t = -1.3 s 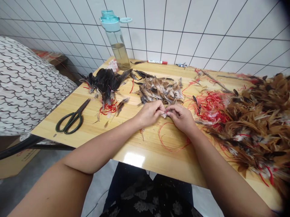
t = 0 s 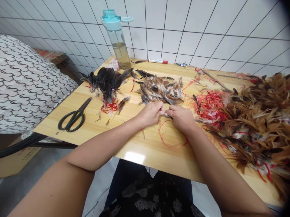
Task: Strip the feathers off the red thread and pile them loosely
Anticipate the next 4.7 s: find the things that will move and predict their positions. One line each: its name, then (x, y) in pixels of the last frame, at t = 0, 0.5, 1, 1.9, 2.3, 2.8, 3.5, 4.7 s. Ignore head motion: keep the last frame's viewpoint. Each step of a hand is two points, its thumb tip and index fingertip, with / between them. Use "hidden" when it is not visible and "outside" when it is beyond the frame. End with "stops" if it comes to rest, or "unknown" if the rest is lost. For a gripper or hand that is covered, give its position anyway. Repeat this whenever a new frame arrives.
bunch of brown feathers: (167, 112) (169, 109) (175, 102) (179, 101) (239, 93) (258, 149) hidden hidden
loop of red thread: (174, 133) (174, 133) (175, 134) (174, 135) (174, 136) (172, 136) (170, 144) (170, 144)
left hand: (161, 112)/(162, 113) (170, 108)/(165, 115) (170, 109)/(165, 109) (165, 108)/(167, 107) (163, 108)/(165, 106) (164, 111)/(165, 110) (163, 106)/(165, 105) (159, 94)/(162, 93)
right hand: (171, 114)/(167, 116) (172, 110)/(170, 113) (175, 107)/(173, 105) (172, 107)/(176, 109) (215, 109)/(220, 113) (252, 155)/(250, 158) (179, 117)/(180, 118) (183, 94)/(180, 91)

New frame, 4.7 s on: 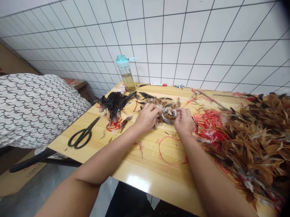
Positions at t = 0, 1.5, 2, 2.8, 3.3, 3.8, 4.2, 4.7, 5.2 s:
bunch of dark and brown feathers: hidden (166, 117) (156, 118) (160, 117) (161, 118) (158, 116) stops
left hand: (156, 114)/(160, 113) (142, 113)/(141, 113) (156, 118)/(152, 116) (144, 124)/(138, 123) (135, 116)/(134, 117) (150, 116)/(149, 110) (157, 119)/(152, 117) stops
right hand: (179, 113)/(177, 111) (168, 115)/(165, 114) (154, 121)/(154, 123) (158, 120)/(158, 124) (158, 120)/(159, 123) (157, 120)/(157, 124) (156, 121)/(156, 124) stops

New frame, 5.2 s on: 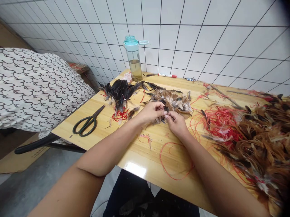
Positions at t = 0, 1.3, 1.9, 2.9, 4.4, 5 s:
left hand: (168, 113)/(163, 112) (143, 105)/(143, 104) (167, 112)/(163, 112) (170, 112)/(165, 109) (170, 113)/(165, 113) (167, 111)/(164, 111)

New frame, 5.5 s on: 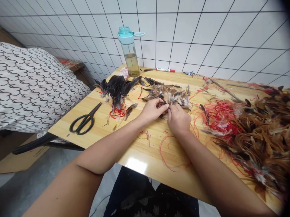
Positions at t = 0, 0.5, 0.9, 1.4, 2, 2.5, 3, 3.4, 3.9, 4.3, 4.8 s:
bunch of dark and brown feathers: (166, 105) (164, 105) (164, 105) (164, 104) (165, 104) (164, 104) (168, 104) (167, 104) (167, 103) (169, 102) (173, 101)
left hand: (170, 106)/(167, 107) (166, 105)/(165, 104) (165, 106)/(163, 104) (165, 107)/(163, 106) (166, 107)/(159, 107) (166, 105)/(161, 107) (151, 108)/(145, 110) (152, 101)/(151, 101) (154, 103)/(154, 100) (157, 103)/(158, 101) (159, 106)/(159, 108)
right hand: (169, 109)/(168, 111) (167, 109)/(165, 111) (167, 108)/(166, 111) (163, 110)/(163, 113) (162, 110)/(162, 112) (164, 109)/(164, 113) (166, 108)/(165, 112) (166, 108)/(165, 112) (166, 108)/(165, 112) (168, 107)/(166, 111) (172, 105)/(169, 109)

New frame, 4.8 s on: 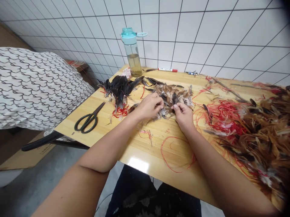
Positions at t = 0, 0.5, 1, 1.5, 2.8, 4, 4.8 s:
bunch of dark and brown feathers: (175, 101) (173, 102) (166, 107) (173, 101) (171, 103) (166, 106) (166, 108)
left hand: (161, 106)/(162, 108) (159, 108)/(161, 110) (161, 106)/(162, 108) (160, 110)/(163, 108) (152, 96)/(154, 95) (159, 107)/(160, 109) (163, 108)/(162, 110)
right hand: (174, 105)/(171, 109) (173, 106)/(170, 109) (165, 112)/(164, 115) (172, 107)/(170, 110) (170, 107)/(169, 112) (166, 111)/(166, 115) (164, 112)/(167, 117)

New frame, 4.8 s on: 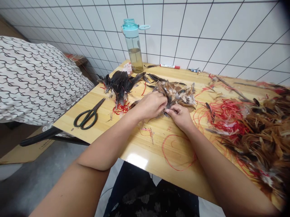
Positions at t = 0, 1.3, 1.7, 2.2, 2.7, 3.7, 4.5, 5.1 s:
bunch of dark and brown feathers: (168, 105) (169, 104) (169, 105) (169, 105) (172, 103) (173, 102) (173, 102) (170, 104)
left hand: (166, 106)/(164, 108) (161, 105)/(160, 108) (163, 106)/(160, 108) (162, 107)/(160, 109) (161, 101)/(162, 102) (159, 107)/(162, 109) (162, 104)/(162, 107) (163, 105)/(163, 108)
right hand: (166, 110)/(169, 114) (167, 109)/(169, 113) (166, 109)/(170, 114) (167, 110)/(170, 115) (170, 107)/(171, 112) (171, 106)/(173, 112) (171, 106)/(171, 111) (168, 109)/(170, 114)

